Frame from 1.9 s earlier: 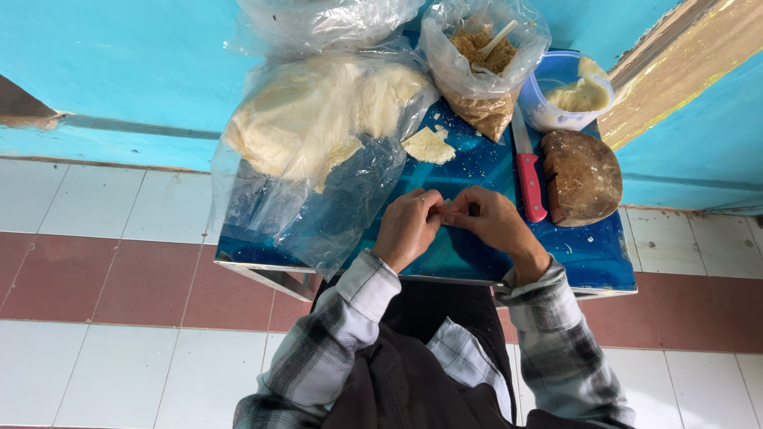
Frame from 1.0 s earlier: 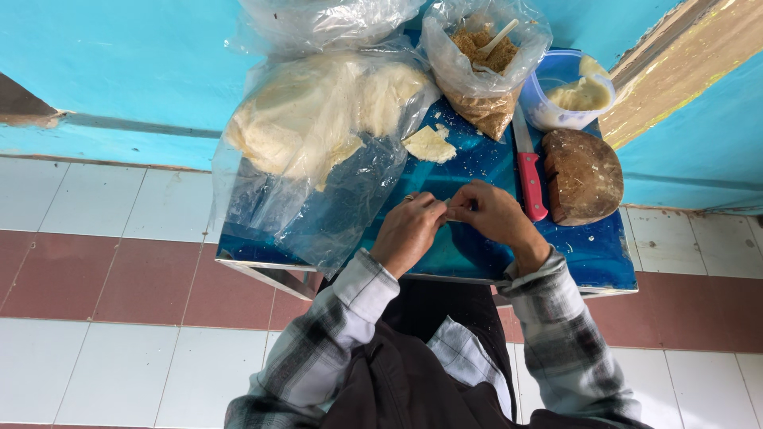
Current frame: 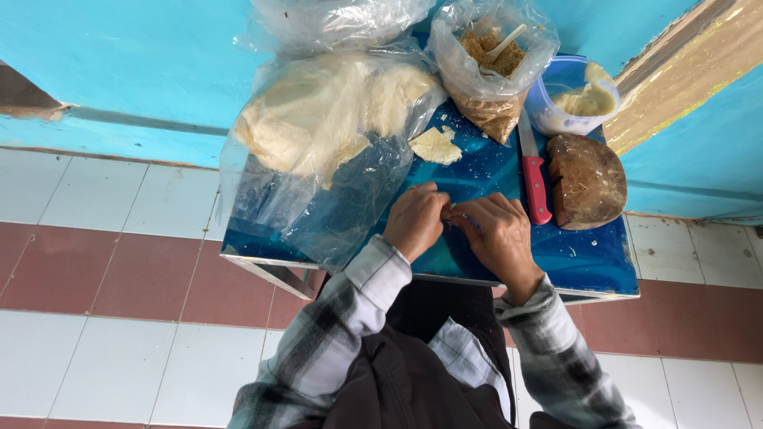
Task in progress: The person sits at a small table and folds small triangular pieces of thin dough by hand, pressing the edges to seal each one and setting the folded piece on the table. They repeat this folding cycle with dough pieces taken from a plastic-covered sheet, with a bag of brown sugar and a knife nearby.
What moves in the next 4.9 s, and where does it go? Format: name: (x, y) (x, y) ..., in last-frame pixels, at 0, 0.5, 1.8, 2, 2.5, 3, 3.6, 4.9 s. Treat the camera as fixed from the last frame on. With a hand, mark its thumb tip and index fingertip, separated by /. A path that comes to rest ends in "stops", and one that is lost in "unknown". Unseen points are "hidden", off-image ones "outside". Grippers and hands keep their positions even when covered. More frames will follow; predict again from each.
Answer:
thin rolled dough stick: (447, 212) (450, 210) (457, 198) (453, 199) (474, 152) outside hidden hidden
triangular dough wrapper: (435, 145) (435, 145) (435, 145) (435, 145) (435, 145) (435, 145) (435, 146) (466, 208)
left hand: (438, 211)/(443, 212) (437, 211)/(441, 210) (457, 201)/(449, 198) (452, 197)/(445, 200) (443, 183)/(446, 191) (448, 191)/(446, 198) (407, 164)/(414, 168) (453, 205)/(449, 199)
right hand: (458, 215)/(458, 211) (456, 212)/(455, 205) (464, 201)/(464, 192) (459, 202)/(459, 191) (477, 158)/(477, 141) outside (437, 159)/(439, 144) (480, 203)/(473, 199)

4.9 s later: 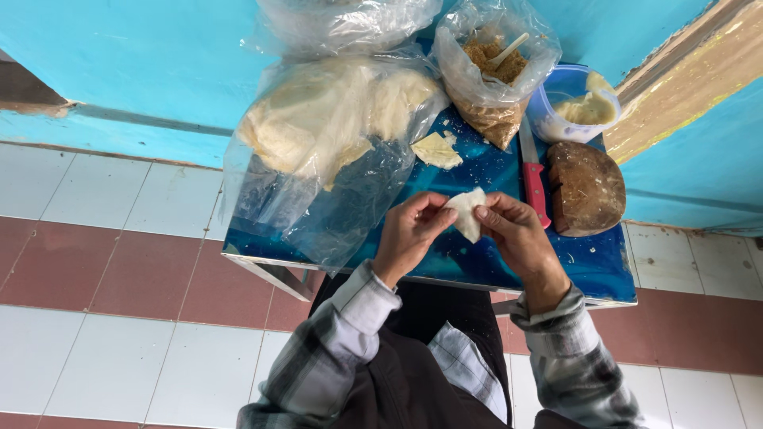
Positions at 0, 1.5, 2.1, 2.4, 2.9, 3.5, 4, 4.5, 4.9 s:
triangular dough wrapper: (466, 212) (456, 235) (445, 231) stops
left hand: (454, 209)/(449, 203) (452, 231)/(445, 207) (421, 249)/(426, 235) (418, 252)/(425, 239) stops
right hand: (481, 208)/(474, 203) (499, 242)/(482, 215) (452, 262)/(441, 234) (457, 270)/(454, 239) (501, 196)/(477, 170) (507, 208)/(481, 186) (479, 260)/(448, 235) (561, 131)/(570, 124) (568, 138)/(581, 126)

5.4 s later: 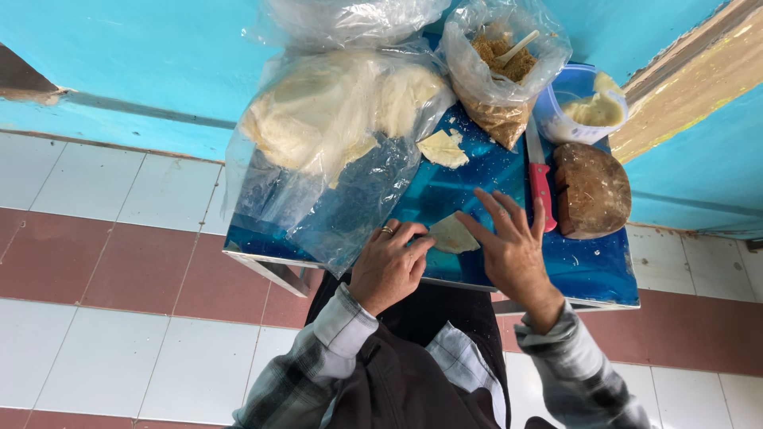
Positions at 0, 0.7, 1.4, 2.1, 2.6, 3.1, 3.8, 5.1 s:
small clear plastic spoon: hidden hidden hidden hidden (499, 82) (497, 81) hidden (475, 218)
right hand: (490, 238)/(460, 215) (482, 236)/(451, 219) (499, 244)/(469, 228) (547, 68)/(543, 59) (502, 89)/(517, 80) (513, 69)/(506, 67) (507, 73)/(499, 77) (503, 216)/(497, 213)

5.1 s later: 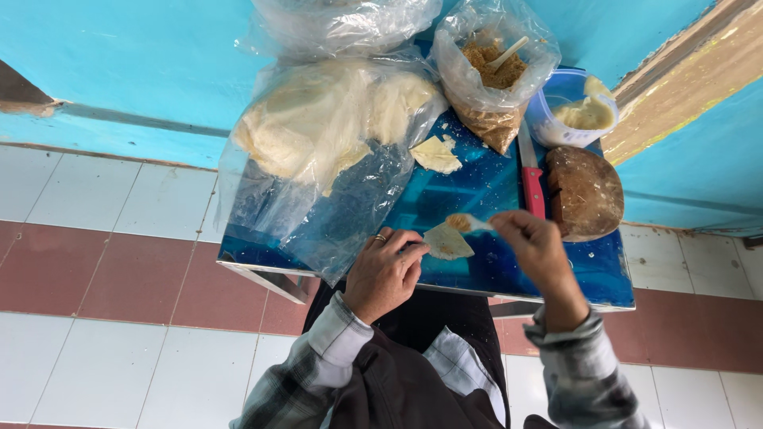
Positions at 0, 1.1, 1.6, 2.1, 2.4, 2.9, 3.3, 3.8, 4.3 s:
small clear plastic spoon: (470, 223) (459, 241) (478, 213) (505, 75) stops
left hand: (417, 260)/(424, 250) (417, 259)/(424, 249) (416, 253)/(421, 240) (421, 247)/(418, 243) (424, 247)/(420, 244) (433, 241)/(429, 240) (435, 255)/(441, 244) (439, 239)/(439, 237) (440, 229)/(437, 226)
right hand: (498, 220)/(492, 217) (483, 239)/(482, 234) (516, 207)/(504, 209) (518, 77)/(529, 56) (473, 249)/(480, 243) (472, 251)/(481, 238) (456, 258)/(462, 240) (452, 247)/(451, 235) (450, 246)/(450, 237)

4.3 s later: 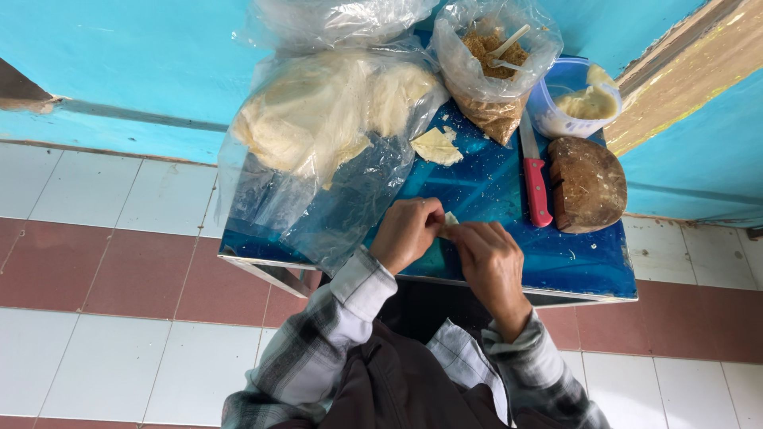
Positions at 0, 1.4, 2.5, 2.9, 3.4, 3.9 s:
triangular dough wrapper: (447, 224) (446, 224) (449, 216) (445, 205) (482, 131) outside
left hand: (441, 222)/(438, 219) (440, 223)/(438, 225) (442, 221)/(445, 213) (438, 202)/(444, 195) (429, 197)/(438, 188) (432, 197)/(440, 193)
right hand: (452, 239)/(451, 229) (453, 228)/(458, 222) (459, 219)/(457, 214) (447, 234)/(453, 202) (482, 143)/(484, 135) unknown

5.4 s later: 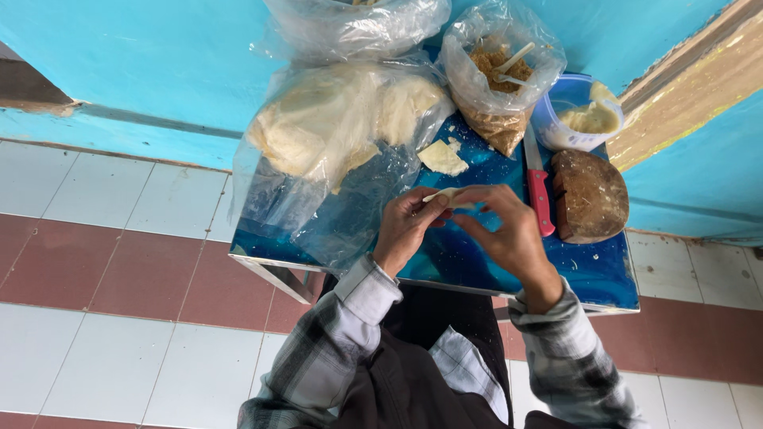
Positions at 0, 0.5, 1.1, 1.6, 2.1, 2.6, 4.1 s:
triangular dough wrapper: (444, 195) (467, 235) (474, 251) (475, 257) (466, 261) (482, 262) (467, 243)
left hand: (443, 199)/(450, 197) (461, 241)/(460, 236) (463, 250)/(464, 240) (473, 260)/(470, 249) (479, 272)/(479, 263) (460, 269)/(478, 280) (464, 274)/(458, 262)
right hand: (465, 212)/(467, 194) (481, 226)/(476, 223) (494, 242)/(486, 239) (489, 251)/(487, 245) (479, 256)/(474, 250) (492, 246)/(486, 242) (474, 219)/(482, 209)

